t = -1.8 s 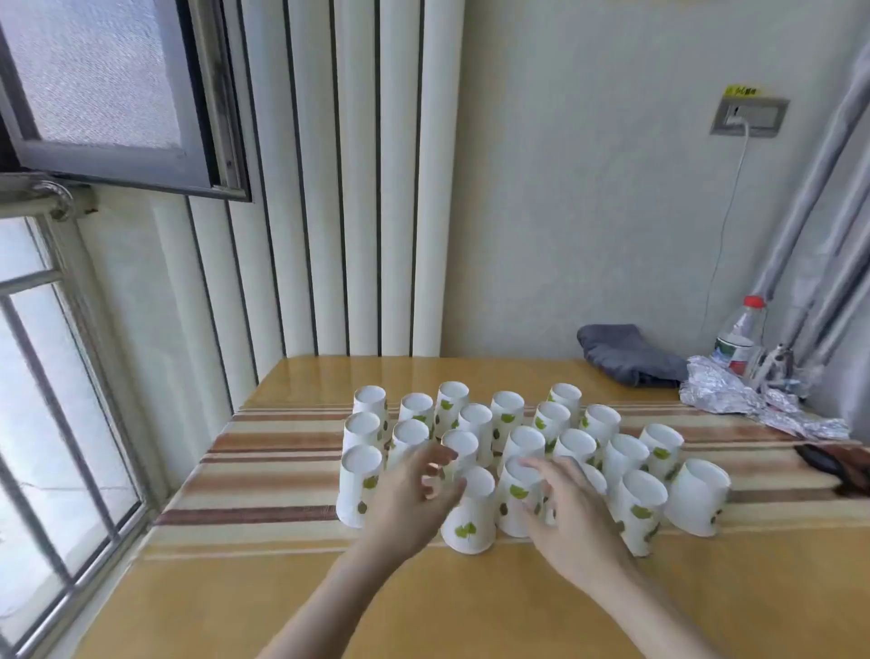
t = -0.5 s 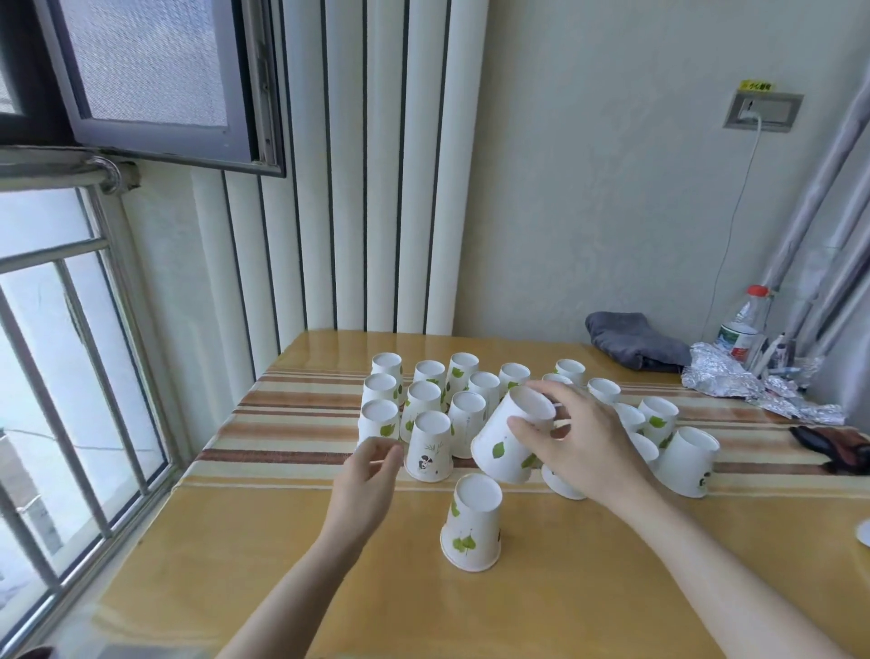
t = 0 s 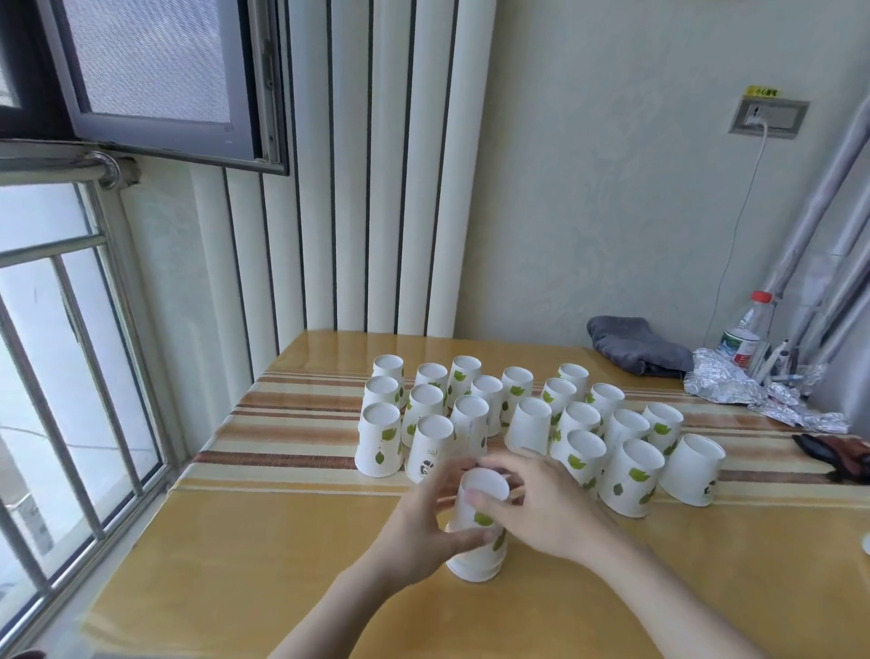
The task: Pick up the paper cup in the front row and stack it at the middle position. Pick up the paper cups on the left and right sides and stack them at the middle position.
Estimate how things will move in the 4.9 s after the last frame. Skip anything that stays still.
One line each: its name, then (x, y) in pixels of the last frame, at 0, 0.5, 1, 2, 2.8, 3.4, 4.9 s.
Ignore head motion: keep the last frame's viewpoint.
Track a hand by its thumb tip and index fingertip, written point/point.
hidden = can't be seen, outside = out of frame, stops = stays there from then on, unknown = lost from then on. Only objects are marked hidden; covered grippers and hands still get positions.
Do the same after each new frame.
leaf-print paper cup: (579, 465) (575, 469) (488, 490) hidden hidden hidden hidden
panda-print paper cup: (431, 448) (436, 449) (428, 415) (485, 518) (485, 518) hidden hidden
leaf-print paper cup: (379, 439) (379, 439) (379, 439) (379, 439) (425, 397) (485, 523) (480, 500)
leaf-print paper cup: (632, 478) (632, 478) (632, 478) (628, 474) (621, 476) (525, 453) hidden
leaf-print paper cup: (381, 393) (381, 393) (381, 393) (381, 393) (381, 393) (381, 393) (430, 348)
left hand: (492, 532)/(480, 467) (449, 442)/(431, 411) (448, 412)/(419, 375) (458, 431)/(446, 415) (448, 390)/(426, 374) (500, 555)/(491, 484) (457, 345)/(432, 308)
right hand: (469, 483)/(471, 454) (567, 447)/(583, 422) (477, 474)/(478, 427) (619, 467)/(655, 437) (601, 467)/(622, 460) (519, 442)/(522, 420) (567, 406)/(582, 387)

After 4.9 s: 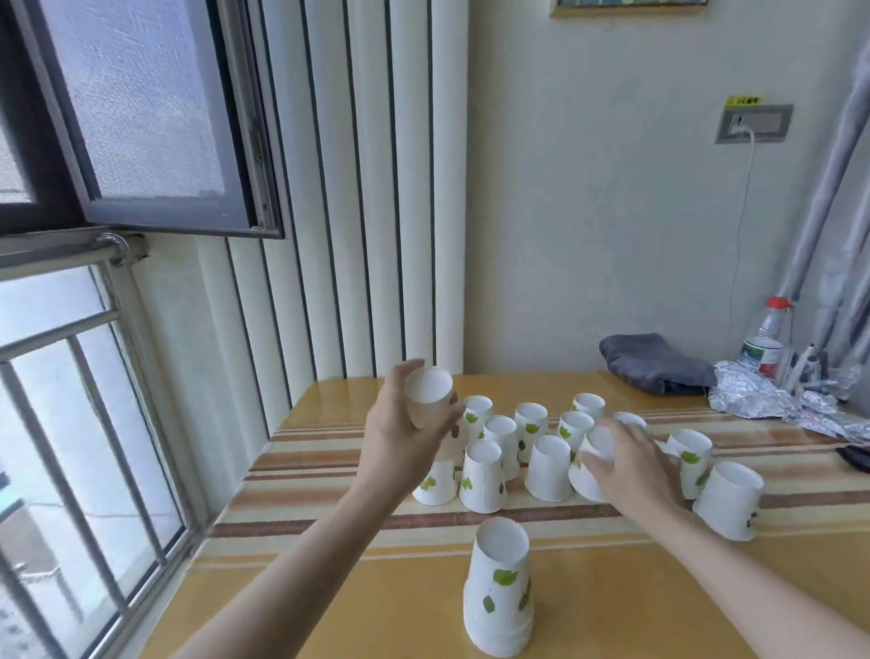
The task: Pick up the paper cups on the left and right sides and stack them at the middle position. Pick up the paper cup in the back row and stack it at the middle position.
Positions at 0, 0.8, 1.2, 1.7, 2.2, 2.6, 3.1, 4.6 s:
leaf-print paper cup: (431, 408) (503, 594) hidden hidden hidden hidden hidden hidden
leaf-print paper cup: (595, 463) (516, 504) (499, 569) (501, 571) (501, 571) hidden hidden hidden
leaf-print paper cup: (435, 478) (435, 478) (435, 478) (436, 466) (473, 422) (505, 554) (500, 619) hidden
white paper cup: (549, 467) (549, 467) (549, 467) (547, 467) (556, 463) (593, 452) (506, 553) (502, 586)
leaf-print paper cup: (483, 476) (483, 476) (483, 476) (483, 476) (483, 476) (483, 476) (483, 476) (509, 489)
leaf-print paper cup: (653, 475) (653, 475) (653, 475) (653, 475) (653, 475) (653, 475) (653, 475) (614, 422)
left hand: (458, 402)/(429, 365) (497, 645)/(493, 532) (403, 494)/(410, 453) (454, 470)/(421, 434) (489, 424)/(468, 385) (525, 565)/(506, 499) (429, 608)/(441, 505) (545, 494)/(515, 438)
right hand: (585, 447)/(598, 424) (508, 492)/(504, 434) (480, 563)/(475, 505) (540, 473)/(565, 447) (542, 458)/(570, 446) (589, 436)/(593, 418) (498, 557)/(501, 499) (604, 407)/(620, 403)

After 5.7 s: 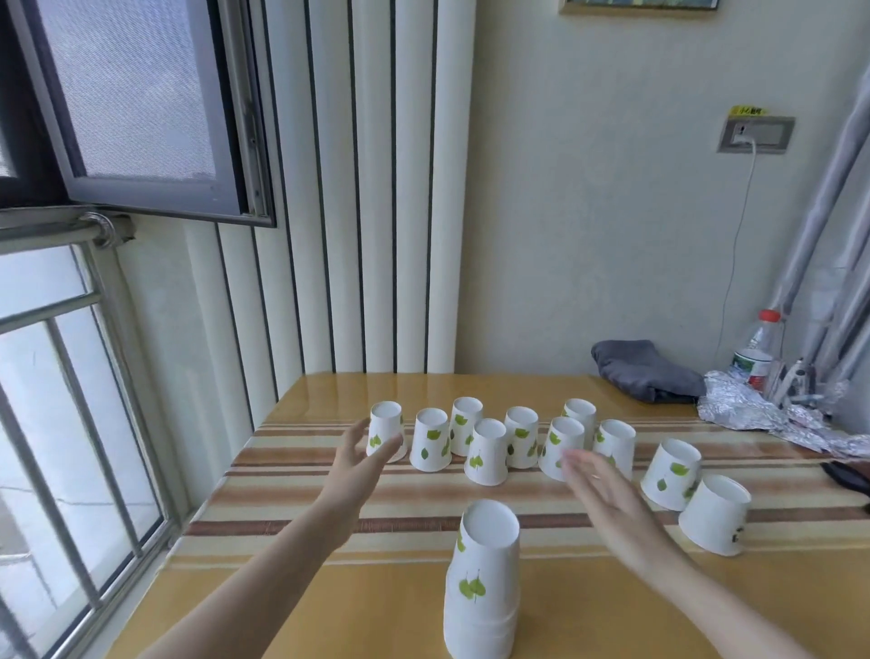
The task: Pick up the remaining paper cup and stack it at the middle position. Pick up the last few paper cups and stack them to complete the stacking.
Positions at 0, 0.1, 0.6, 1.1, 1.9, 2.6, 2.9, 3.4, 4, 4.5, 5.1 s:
leaf-print paper cup: (386, 429) (386, 429) (384, 411) (481, 423) (488, 579) hidden hidden hidden hidden hidden hidden
leaf-print paper cup: (561, 447) (561, 447) (562, 445) (562, 444) (501, 471) (476, 540) (476, 540) (476, 540) (476, 540) hidden hidden
leaf-print paper cup: (431, 439) (431, 439) (431, 439) (431, 439) (431, 439) (431, 439) (431, 439) (436, 439) (498, 437) (487, 555) hidden
panda-print paper cup: (715, 514) (715, 514) (715, 514) (715, 514) (715, 514) (715, 514) (709, 508) (562, 437) (591, 413) (527, 484) (486, 533)
left hand: (404, 429)/(375, 409) (408, 426)/(364, 399) (405, 405)/(379, 392) (501, 424)/(482, 376) (503, 592)/(473, 488) (469, 416)/(470, 417) (446, 398)/(422, 384) (456, 440)/(437, 410) (531, 447)/(511, 394) (494, 594)/(492, 506) (454, 418)/(440, 389)
right hand: (563, 465)/(553, 449) (587, 457)/(582, 444) (553, 448)/(565, 414) (556, 428)/(563, 413) (501, 469)/(495, 420) (711, 513)/(768, 476) (692, 506)/(717, 501) (550, 435)/(563, 419) (581, 394)/(590, 381) (521, 479)/(528, 439) (545, 472)/(530, 429)

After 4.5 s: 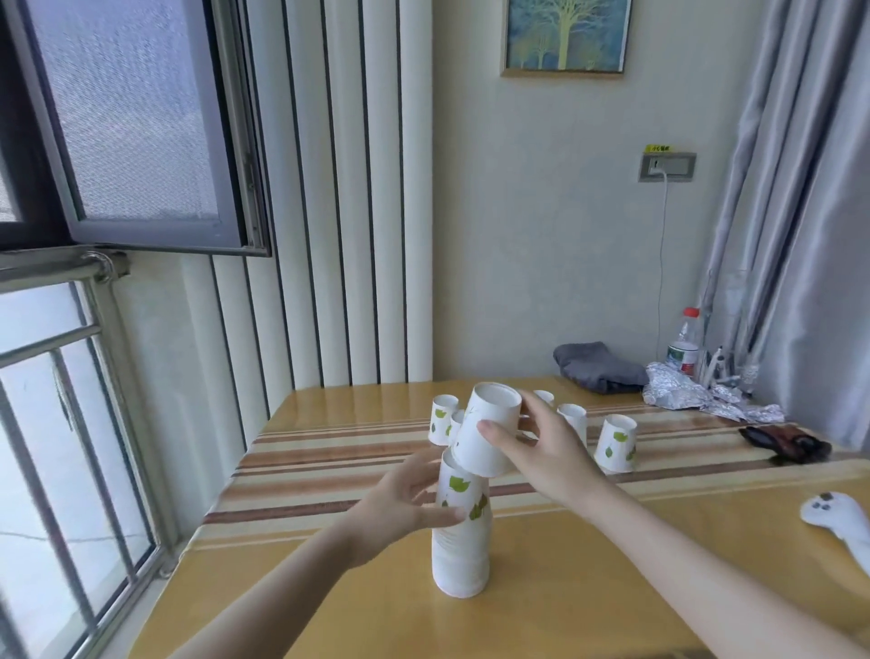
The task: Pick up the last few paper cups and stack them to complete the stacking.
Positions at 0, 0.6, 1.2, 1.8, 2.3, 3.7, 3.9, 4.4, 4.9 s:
panda-print paper cup: (487, 428) (461, 475) (461, 475) (461, 475) hidden hidden hidden hidden hidden
leaf-print paper cup: (443, 419) (443, 419) (442, 417) (469, 363) (464, 476) hidden hidden hidden hidden
leaf-print paper cup: (492, 423) (492, 423) (490, 423) (527, 366) (499, 388) (467, 490) (467, 490) hidden hidden
leaf-print paper cup: (459, 425) (459, 425) (459, 425) (459, 425) (459, 425) (445, 341) (452, 356) (466, 469) hidden
leaf-print paper cup: (541, 402) (541, 402) (541, 402) (541, 402) (541, 402) (521, 400) (500, 365) (508, 371) (463, 458)
left hand: (468, 512)/(464, 455) (433, 405)/(420, 384) (450, 414)/(452, 394) (471, 354)/(473, 322) (474, 489)/(470, 436) (458, 328)/(446, 308) (468, 341)/(461, 319) (488, 483)/(473, 421) (402, 376)/(421, 384)
right hand: (481, 423)/(486, 398) (507, 437)/(494, 406) (486, 419)/(474, 395) (524, 351)/(528, 328) (499, 373)/(490, 333) (516, 391)/(519, 378) (494, 361)/(510, 340) (507, 352)/(504, 321) (459, 444)/(448, 412)

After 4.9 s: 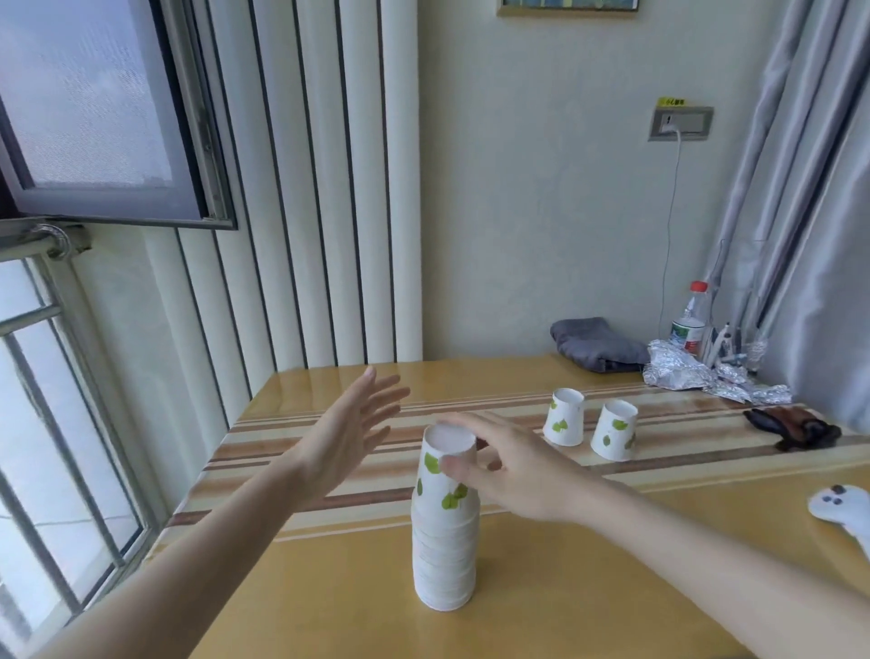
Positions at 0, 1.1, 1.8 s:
leaf-print paper cup: (447, 470) hidden (447, 495)
leaf-print paper cup: (564, 416) (562, 405) (456, 413)
leaf-print paper cup: (614, 429) (631, 405) (563, 353)
left hand: (379, 372)/(405, 377) (574, 406)/(568, 378) (479, 402)/(471, 364)
right hand: (443, 454)/(432, 413) (620, 390)/(630, 365) (558, 330)/(562, 299)

